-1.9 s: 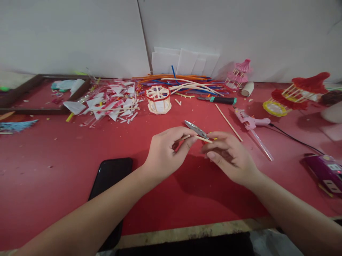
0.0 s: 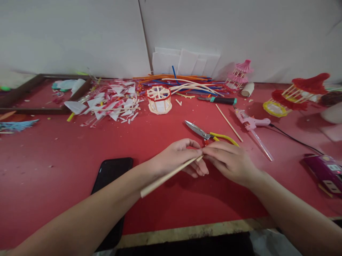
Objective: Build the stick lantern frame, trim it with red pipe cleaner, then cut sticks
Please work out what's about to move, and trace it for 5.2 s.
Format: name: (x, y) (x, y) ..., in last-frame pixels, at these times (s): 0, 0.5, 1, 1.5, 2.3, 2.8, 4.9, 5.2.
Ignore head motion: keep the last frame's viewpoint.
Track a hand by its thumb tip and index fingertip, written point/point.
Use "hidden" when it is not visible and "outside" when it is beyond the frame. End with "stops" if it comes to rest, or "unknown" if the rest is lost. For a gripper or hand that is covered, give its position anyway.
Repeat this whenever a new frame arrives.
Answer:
scissors with red and yellow handles: (209, 137) (209, 137) (209, 137) (209, 137) (209, 137) (209, 137) (232, 146) (231, 150)
long pale stick: (175, 172) (192, 124) (208, 141) (205, 146) (198, 137) (201, 140) (185, 129) (189, 133)
short pale stick piece: (199, 159) (201, 150) (198, 154) (197, 156) (196, 153) (197, 154) (190, 149) (191, 154)
left hand: (206, 151)/(200, 152) (206, 146)/(199, 145) (199, 158)/(199, 159) (197, 158)/(196, 159) (195, 157)/(195, 157) (195, 159)/(196, 159) (194, 150)/(188, 149) (194, 157)/(193, 136)
right hand: (211, 156)/(198, 155) (201, 154)/(197, 157) (212, 148)/(207, 146) (198, 158)/(196, 160) (197, 157)/(196, 160) (199, 157)/(196, 162) (232, 155)/(235, 147) (233, 161)/(238, 153)

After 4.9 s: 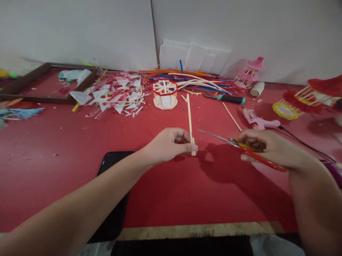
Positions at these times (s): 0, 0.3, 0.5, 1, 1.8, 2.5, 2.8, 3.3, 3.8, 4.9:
scissors with red and yellow handles: (239, 145) (238, 150) (238, 153) (236, 157) (235, 156) (234, 157) (234, 157) (233, 158) (230, 156) (230, 137)
long pale stick: (190, 125) (194, 130) (196, 131) (201, 136) (202, 136) (202, 136) (202, 137) (201, 138) (199, 135) (213, 104)
short pale stick piece: (194, 146) (194, 151) (196, 154) (196, 160) (198, 159) (197, 159) (198, 160) (196, 161) (194, 158) (192, 149)
left hand: (198, 147)/(192, 146) (198, 154)/(197, 133) (200, 157)/(201, 134) (203, 162)/(203, 135) (204, 161)/(203, 136) (204, 162)/(202, 137) (204, 162)/(203, 139) (204, 163)/(204, 138) (200, 161)/(203, 135) (196, 133)/(191, 127)
right hand: (238, 155)/(240, 147) (238, 161)/(243, 153) (241, 167)/(245, 160) (242, 173)/(241, 162) (241, 174)/(245, 164) (241, 174)/(243, 163) (242, 176)/(244, 164) (239, 175)/(240, 165) (235, 175)/(244, 167) (226, 151)/(234, 144)

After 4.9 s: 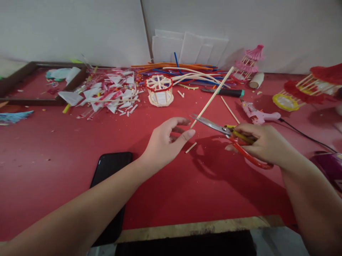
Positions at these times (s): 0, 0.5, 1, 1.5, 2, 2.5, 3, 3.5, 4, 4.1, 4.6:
scissors with red and yellow handles: (229, 133) (220, 140) (217, 143) (217, 141) (215, 143) (216, 144) (216, 145) (213, 140) (211, 139) stops
long pale stick: (211, 100) (215, 109) (223, 120) (221, 113) (222, 117) (228, 125) (227, 123) (221, 120) (216, 120) (217, 120) (213, 119)
left hand: (193, 131)/(189, 124) (196, 139)/(195, 139) (197, 142)/(199, 145) (199, 139)/(201, 138) (195, 142)/(198, 141) (191, 144)/(201, 142) (192, 144)/(198, 145) (193, 138)/(199, 139) (192, 135)/(197, 135) (191, 136)/(196, 133) (189, 135)/(194, 132)
right hand: (226, 148)/(233, 140) (218, 157)/(223, 141) (216, 155)/(219, 146) (221, 153)/(219, 147) (211, 154)/(220, 147) (211, 155)/(223, 149) (211, 155)/(225, 152) (207, 149)/(222, 146) (204, 149)/(219, 146) stops

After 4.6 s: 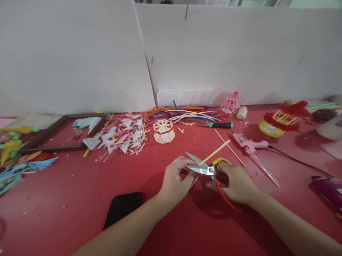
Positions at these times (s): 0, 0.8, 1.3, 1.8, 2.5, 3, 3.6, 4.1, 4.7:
scissors with red and yellow handles: (213, 171) (215, 172) (216, 174) (217, 174) (219, 175) (219, 176) (221, 180) (220, 176) (223, 176)
long pale stick: (212, 154) (215, 156) (217, 158) (217, 157) (223, 163) (227, 165) (233, 168) (225, 158) (227, 161)
left hand: (194, 171)/(198, 168) (196, 174)/(199, 173) (197, 175)/(200, 175) (200, 177)/(200, 177) (202, 180)/(202, 181) (196, 182)/(204, 182) (201, 182)/(205, 193) (202, 179)/(203, 187) (206, 179)/(205, 189)
right hand: (208, 182)/(221, 178) (214, 185)/(221, 178) (213, 186)/(221, 178) (215, 186)/(222, 180) (216, 184)/(223, 177) (215, 187)/(223, 179) (218, 189)/(229, 184) (214, 189)/(229, 186) (219, 190)/(235, 186)

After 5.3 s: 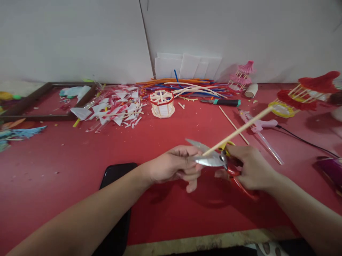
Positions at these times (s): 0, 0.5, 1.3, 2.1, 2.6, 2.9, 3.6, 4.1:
scissors with red and yellow handles: (223, 159) (224, 136) (213, 138) stops
long pale stick: (234, 134) (171, 100) (208, 152) (208, 152) (208, 150) (236, 156) (218, 143) (210, 147)
short pale stick piece: hidden hidden hidden hidden hidden (191, 134) (202, 152) (200, 152)
left hand: (209, 165)/(196, 173) (174, 124)/(177, 131) (199, 161)/(197, 163) (197, 164)/(198, 165) (207, 159)/(204, 168) (195, 134)/(199, 137) (201, 155)/(205, 153) (199, 155)/(200, 154)
right hand: (217, 170)/(233, 167) (220, 146)/(230, 144) (217, 161)/(210, 160) (216, 164)/(214, 165) (217, 159)/(213, 159) (232, 140)/(224, 139) (211, 156)/(208, 153) (206, 156)/(203, 157)

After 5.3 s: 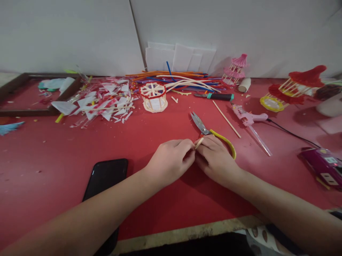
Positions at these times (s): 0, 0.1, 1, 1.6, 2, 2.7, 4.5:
long pale stick: (198, 144) (198, 143) (195, 141) (197, 144) (196, 144) (202, 145) (186, 132)
left hand: (192, 151)/(191, 153) (192, 151)/(190, 153) (194, 148)/(197, 148) (196, 153)/(197, 153) (194, 154)/(195, 153) (196, 154)/(196, 153) (193, 146)/(188, 141)
right hand: (195, 153)/(191, 154) (195, 153)/(191, 155) (195, 150)/(196, 150) (195, 152)/(195, 155) (196, 152)/(196, 155) (223, 150)/(224, 147) unknown

